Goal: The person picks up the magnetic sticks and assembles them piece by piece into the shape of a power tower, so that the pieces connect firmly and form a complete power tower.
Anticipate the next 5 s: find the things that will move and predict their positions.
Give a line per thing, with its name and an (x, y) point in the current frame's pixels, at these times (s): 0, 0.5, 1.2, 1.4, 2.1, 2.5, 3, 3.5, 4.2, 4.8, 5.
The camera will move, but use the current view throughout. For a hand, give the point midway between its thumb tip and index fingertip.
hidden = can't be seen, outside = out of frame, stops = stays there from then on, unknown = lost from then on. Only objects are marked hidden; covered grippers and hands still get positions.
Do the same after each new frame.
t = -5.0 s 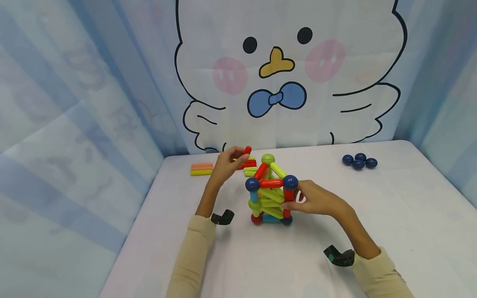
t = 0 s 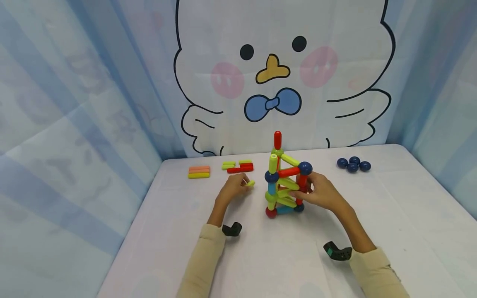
magnetic stick tower: (285, 187) (282, 183) (285, 190) (285, 192) (280, 187) (279, 187) (280, 189) (279, 190) (279, 189) (284, 197) (284, 197)
short red stick: (278, 140) (285, 137) (288, 141) (288, 141) (287, 140) (286, 141) (280, 143) (280, 143) (280, 144) (270, 154) (270, 154)
short lime green stick: (273, 163) (267, 157) (264, 156) (264, 156) (264, 156) (263, 158) (264, 165) (264, 165) (264, 166) (275, 181) (275, 181)
short lime green stick: (250, 184) (234, 151) (297, 163) (298, 161) (298, 164) (298, 164) (300, 165) (301, 165) (300, 166) (305, 165) (305, 165)
dark blue ball: (352, 167) (352, 167) (352, 167) (352, 167) (352, 167) (352, 167) (350, 168) (299, 126) (280, 130) (270, 139) (270, 139)
left hand: (252, 186) (238, 153) (299, 166) (300, 164) (263, 154) (270, 168) (272, 172) (272, 181) (268, 176) (267, 178) (268, 169)
right hand: (295, 187) (292, 187) (292, 191) (291, 192) (351, 162) (350, 167) (345, 167) (299, 128) (310, 131) (360, 161) (358, 167)

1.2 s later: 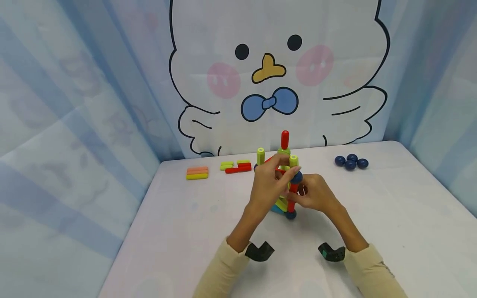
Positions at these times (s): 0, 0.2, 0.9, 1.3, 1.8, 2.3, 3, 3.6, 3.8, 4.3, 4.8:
magnetic stick tower: (282, 189) (283, 191) (277, 186) (277, 186) (277, 188) (277, 190) (277, 189) (281, 197) stops
short red stick: (285, 140) (285, 140) (284, 139) (282, 140) (277, 142) (277, 142) (276, 143) (267, 153) (267, 153) (265, 156) (264, 160)
short lime green stick: (261, 156) (261, 155) (261, 155) (260, 158) (261, 164) (261, 165) (261, 165) (273, 180) (273, 180) (276, 183) (280, 187)
dark blue ball: (350, 165) (350, 165) (350, 165) (350, 165) (348, 166) (295, 125) (277, 129) (266, 138) (266, 138) (264, 142) (262, 145)
dark blue ball: (362, 164) (362, 164) (362, 164) (362, 164) (362, 164) (362, 164) (362, 164) (361, 164) (359, 165) (356, 154) (310, 141)
left hand: (296, 165) (297, 163) (260, 153) (267, 167) (269, 171) (270, 180) (266, 176) (264, 178) (265, 168) (267, 168) (269, 170)
right hand: (290, 190) (289, 192) (348, 159) (348, 165) (343, 165) (295, 127) (306, 129) (357, 158) (356, 164) (351, 152) (313, 141)

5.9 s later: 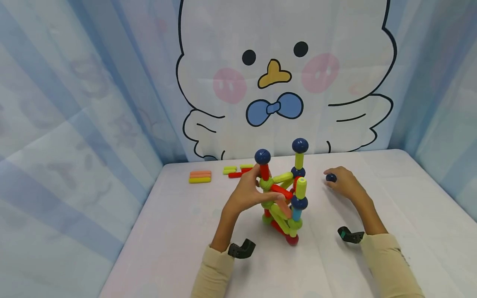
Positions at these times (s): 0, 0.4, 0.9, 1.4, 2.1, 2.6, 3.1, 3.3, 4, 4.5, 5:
magnetic stick tower: (283, 204) (289, 199) (294, 195) stops
short red stick: (265, 172) (269, 175) (276, 176) stops
short lime green stick: (301, 188) (311, 179) (317, 172) stops
short lime green stick: (299, 161) (295, 154) stops
dark blue ball: (262, 157) (268, 160) (275, 162) stops
dark blue ball: (300, 146) (295, 140) stops
dark blue ball: (331, 178) (328, 182) (329, 143) (321, 157) stops
long yellow stick: (200, 180) (200, 180) (200, 180) (200, 180) (200, 180) (200, 180) (203, 181) (203, 185) (269, 152) (285, 155) (291, 160)
left hand: (277, 181) (285, 181) (293, 177) (267, 183) (235, 176) (234, 176) (204, 181) (203, 183) (268, 149) (283, 155) (279, 154)
right hand: (325, 178) (324, 182) (329, 143) (322, 157) (321, 167) (310, 181) stops

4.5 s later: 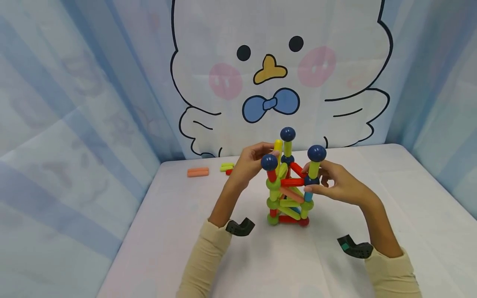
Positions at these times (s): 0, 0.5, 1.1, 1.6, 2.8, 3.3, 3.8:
magnetic stick tower: (291, 190) (291, 190) (294, 190) (300, 191) (283, 190) (284, 183) (283, 183)
short red stick: (271, 175) (271, 175) (276, 177) (289, 180) (300, 182) (306, 168) (305, 169)
short lime green stick: (314, 170) (314, 170) (317, 168) (323, 162) (296, 152) (285, 145) (285, 144)
short lime green stick: (288, 148) (288, 148) hidden hidden (264, 164) stops
dark blue ball: (269, 162) (269, 162) (275, 165) (290, 167) (307, 170) (314, 154) (312, 154)
dark blue ball: (288, 134) (288, 134) (288, 134) (288, 135) (263, 149) stops
dark blue ball: (317, 153) (317, 153) (320, 151) (326, 145) (296, 137) (285, 131) (286, 130)
long yellow stick: (277, 151) (283, 157) (284, 157) (288, 152) (280, 170) (284, 166) (283, 166)
long peach stick: (198, 174) (198, 174) (198, 174) (201, 177) (243, 153) (255, 144) (273, 145)
left hand: (278, 152) (275, 150) (215, 167) (200, 176) (248, 150) (263, 148) (270, 154)
right hand: (305, 180) (306, 181) (309, 179) (314, 173) (290, 163) (293, 153) (300, 162)

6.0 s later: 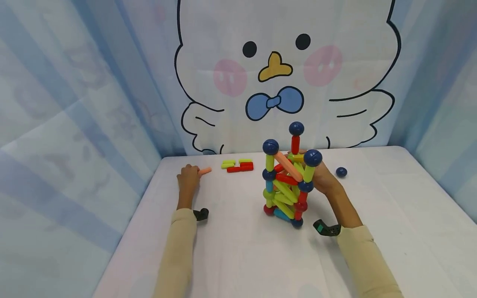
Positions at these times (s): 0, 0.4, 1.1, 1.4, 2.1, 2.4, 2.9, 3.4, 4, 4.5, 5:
long peach stick: (203, 171) (235, 152) (282, 147) stops
short red stick: (233, 170) (233, 170) hidden hidden hidden hidden (236, 170) (237, 174) (250, 126) (270, 125) (283, 134)
left hand: (202, 172) (235, 155) (276, 154) (276, 155) (269, 152) (249, 161) (239, 172) (239, 176) (251, 123) (273, 123) (285, 142)
right hand: (297, 158) (300, 157) (305, 153) (304, 150) (304, 155) (308, 166) (300, 173) stops

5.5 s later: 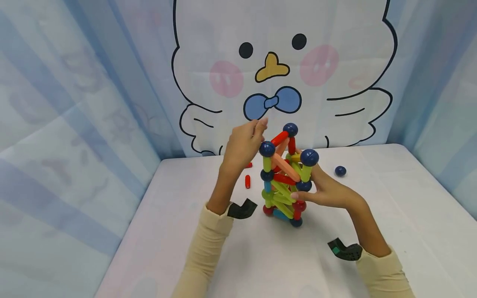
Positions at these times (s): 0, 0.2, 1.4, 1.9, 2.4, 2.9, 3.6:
short red stick: (247, 181) (247, 181) (247, 141) (278, 138) (293, 150) (293, 153) (289, 153)
left hand: (268, 131) (256, 153) (252, 142) (280, 141) (291, 151) (292, 153) (243, 158)

